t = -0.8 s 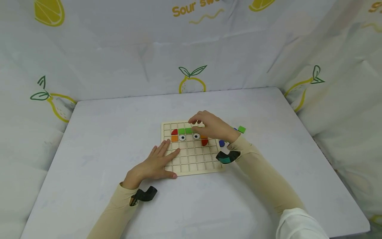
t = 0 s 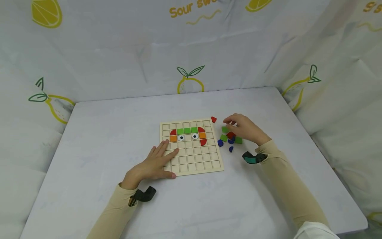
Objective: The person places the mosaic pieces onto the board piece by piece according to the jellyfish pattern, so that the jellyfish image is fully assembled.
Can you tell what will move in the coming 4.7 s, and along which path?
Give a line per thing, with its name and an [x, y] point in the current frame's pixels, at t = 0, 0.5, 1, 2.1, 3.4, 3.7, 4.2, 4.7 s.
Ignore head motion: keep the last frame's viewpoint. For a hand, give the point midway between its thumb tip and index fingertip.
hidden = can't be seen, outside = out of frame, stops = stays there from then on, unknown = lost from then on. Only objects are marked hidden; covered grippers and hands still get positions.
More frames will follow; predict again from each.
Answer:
red quarter-circle tile: [214, 119] [214, 119] [214, 119] [195, 128] [174, 143] stops
right hand: [229, 125] [238, 126] [222, 121] [197, 127] [175, 146] [175, 146] [175, 146] [179, 143]

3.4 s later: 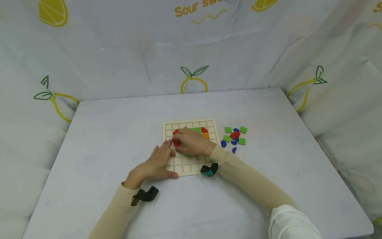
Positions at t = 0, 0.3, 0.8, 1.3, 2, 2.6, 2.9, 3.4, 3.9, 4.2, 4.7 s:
right hand: [178, 146] [178, 146] [178, 146] [182, 143] [213, 128] [235, 127] [236, 127] [241, 129] [242, 132] [242, 133] [244, 130]

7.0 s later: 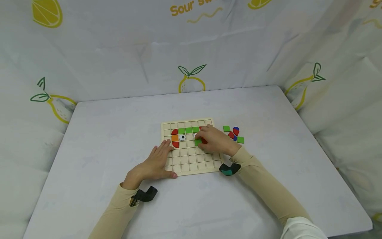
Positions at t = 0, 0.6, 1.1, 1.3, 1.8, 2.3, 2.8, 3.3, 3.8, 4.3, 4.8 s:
green square tile: [226, 129] [226, 129] [226, 129] [226, 129] [226, 129] [226, 129] [227, 128] [222, 124] [210, 125] [201, 130] [193, 137]
right hand: [201, 144] [201, 144] [201, 143] [206, 136] [228, 124] [231, 129] [230, 130] [225, 126] [213, 127] [203, 132] [195, 139]

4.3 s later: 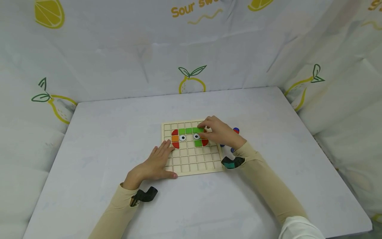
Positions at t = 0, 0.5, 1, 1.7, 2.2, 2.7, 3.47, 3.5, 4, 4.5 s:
green square tile: [201, 130] [193, 138] [190, 142] stops
right hand: [203, 133] [195, 139] [192, 144] [192, 146] [192, 145] [194, 142] [231, 131] [233, 131] [244, 138] [245, 143]

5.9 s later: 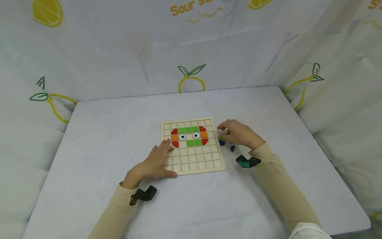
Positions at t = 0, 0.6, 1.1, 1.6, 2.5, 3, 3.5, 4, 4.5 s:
green square tile: [221, 138] [215, 133] [195, 131] [185, 139] [183, 143] stops
right hand: [223, 133] [217, 134] [197, 134] [187, 140] [184, 145] [185, 144] [197, 136] [217, 125] [230, 128]

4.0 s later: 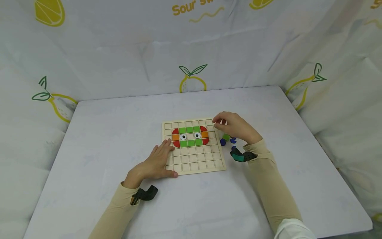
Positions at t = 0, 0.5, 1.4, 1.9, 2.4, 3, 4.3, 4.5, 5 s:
green square tile: [226, 137] [226, 137] [226, 137] [223, 128] [221, 126] [201, 134] [192, 149] stops
right hand: [218, 125] [231, 128] [232, 132] [230, 129] [226, 127] [206, 135] [196, 149] [196, 150] [195, 152]

